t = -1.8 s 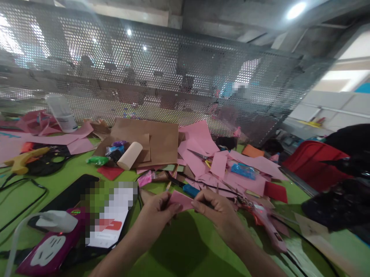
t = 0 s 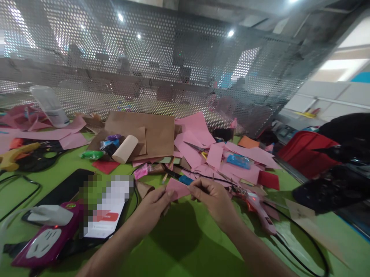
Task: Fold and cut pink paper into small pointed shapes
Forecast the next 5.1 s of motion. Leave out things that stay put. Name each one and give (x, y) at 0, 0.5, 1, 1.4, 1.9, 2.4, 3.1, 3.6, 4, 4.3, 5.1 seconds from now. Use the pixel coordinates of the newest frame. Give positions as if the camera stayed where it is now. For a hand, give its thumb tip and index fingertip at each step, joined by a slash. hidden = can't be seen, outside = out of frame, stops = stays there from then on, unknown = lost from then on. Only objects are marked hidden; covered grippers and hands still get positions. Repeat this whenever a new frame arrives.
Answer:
small folded pink paper triangle: (177, 189) (178, 187) (177, 186) (178, 187) (179, 190) (182, 194) (184, 186) (190, 192) (189, 187) (185, 184) (159, 190)
left hand: (176, 189)/(170, 203) (177, 190)/(172, 204) (176, 190)/(170, 204) (177, 190)/(171, 204) (172, 189)/(175, 186) (172, 190)/(174, 193) (174, 191)/(168, 206) (181, 200)/(173, 213) (180, 204)/(172, 217) (191, 231)/(179, 244) (190, 233)/(189, 241)
right hand: (188, 185)/(190, 194) (193, 179)/(194, 192) (193, 182)/(192, 185) (192, 187)/(190, 182) (193, 185)/(193, 187) (186, 188)/(186, 191) (186, 186)/(191, 196) (190, 181)/(193, 191) (191, 180)/(193, 185) (190, 177)/(186, 174) (191, 163)/(193, 158)

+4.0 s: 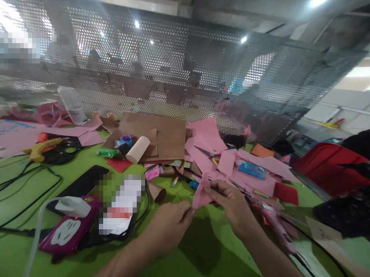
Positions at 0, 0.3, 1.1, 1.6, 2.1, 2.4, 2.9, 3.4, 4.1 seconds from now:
small folded pink paper triangle: (202, 193) (197, 190) (171, 193) stops
large pink paper sheet: (201, 153) (201, 153) (201, 153) (207, 146) (226, 149) (243, 214) outside (195, 270) (186, 254)
left hand: (192, 210)/(184, 222) (204, 239)/(192, 251) (201, 241)/(200, 250) (199, 237)/(200, 247) (195, 221)/(199, 226) (166, 212)/(169, 193) outside outside (169, 276)/outside
right hand: (204, 186)/(205, 192) (202, 184)/(197, 179) (202, 169)/(204, 164) (211, 154)/(213, 150) (244, 139)/(242, 135) (261, 236)/(253, 237) outside (238, 267)/(230, 261) (231, 256)/(215, 237)

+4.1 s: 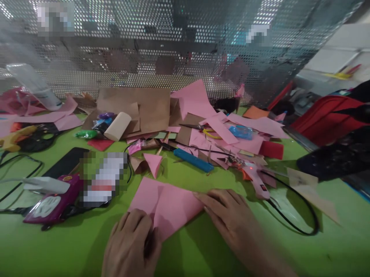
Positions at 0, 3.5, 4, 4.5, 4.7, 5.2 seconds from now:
large pink paper sheet: (164, 209) (173, 198) (168, 198) (163, 200) (159, 203) (155, 211)
right hand: (208, 207)/(194, 193) (217, 228)/(201, 217) unknown

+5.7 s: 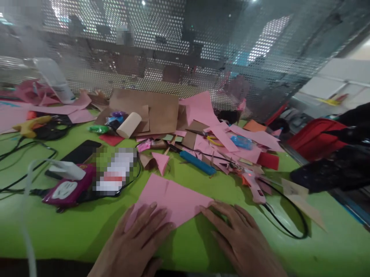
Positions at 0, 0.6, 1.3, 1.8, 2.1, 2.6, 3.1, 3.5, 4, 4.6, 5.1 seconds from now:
large pink paper sheet: (166, 202) (164, 206) (183, 224) (181, 222) (181, 214) (181, 193) (183, 185) (187, 195) (186, 210) stops
left hand: (150, 244)/(173, 223) (149, 266)/(163, 236) (158, 261)/(176, 235) (150, 249)/(172, 224) (151, 231)/(164, 209) (173, 186)/(172, 177) (172, 174)/(172, 170) (165, 182)/(166, 175) (154, 191)/(155, 195) (179, 230)/(184, 206) (182, 245)/(183, 206)
right hand: (215, 228)/(202, 206) (213, 226)/(199, 206) (205, 212)/(198, 198) (191, 208)/(189, 192) (192, 203)/(185, 176) (199, 186)/(200, 160) (196, 188)/(193, 173) (198, 192)/(194, 180) (195, 193)/(198, 194) (195, 193)/(202, 196) (195, 194)/(191, 188)

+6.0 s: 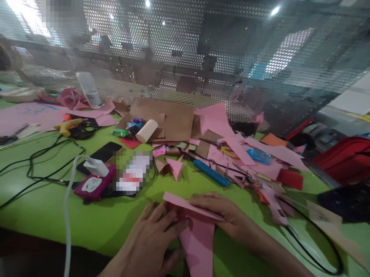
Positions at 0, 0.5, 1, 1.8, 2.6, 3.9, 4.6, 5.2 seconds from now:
large pink paper sheet: (197, 226) (193, 228) (191, 222) (197, 233) (197, 231) (196, 235) (199, 235) (194, 236)
left hand: (180, 252)/(190, 221) (163, 231)/(173, 218) (161, 196)/(170, 196) (158, 195)/(171, 201) (166, 195)/(178, 200) (157, 217)/(174, 208) (197, 267)/(197, 213) (175, 242)/(179, 207)
right hand: (204, 213)/(190, 202) (207, 219)/(189, 213) (204, 215)/(194, 201) (210, 214)/(203, 213) (212, 210)/(205, 210) (221, 233)/(203, 218) (228, 239)/(200, 217) outside/(204, 225)

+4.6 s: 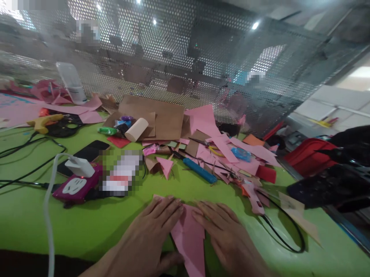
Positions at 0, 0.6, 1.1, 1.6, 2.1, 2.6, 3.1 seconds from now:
large pink paper sheet: (188, 229) (184, 231) (184, 230) (202, 238) (189, 211) (181, 176) (184, 171)
left hand: (186, 260)/(186, 209) (165, 238)/(169, 204) (149, 227)/(156, 203) (144, 204)/(143, 183) (177, 183)/(185, 178) (179, 164)/(184, 167) (187, 166)/(187, 168)
right hand: (214, 230)/(189, 213) (205, 271)/(193, 220) (212, 267)/(194, 222) (214, 244)/(198, 228) (193, 219)/(177, 192) (200, 171)/(194, 165) (196, 176)/(197, 166)

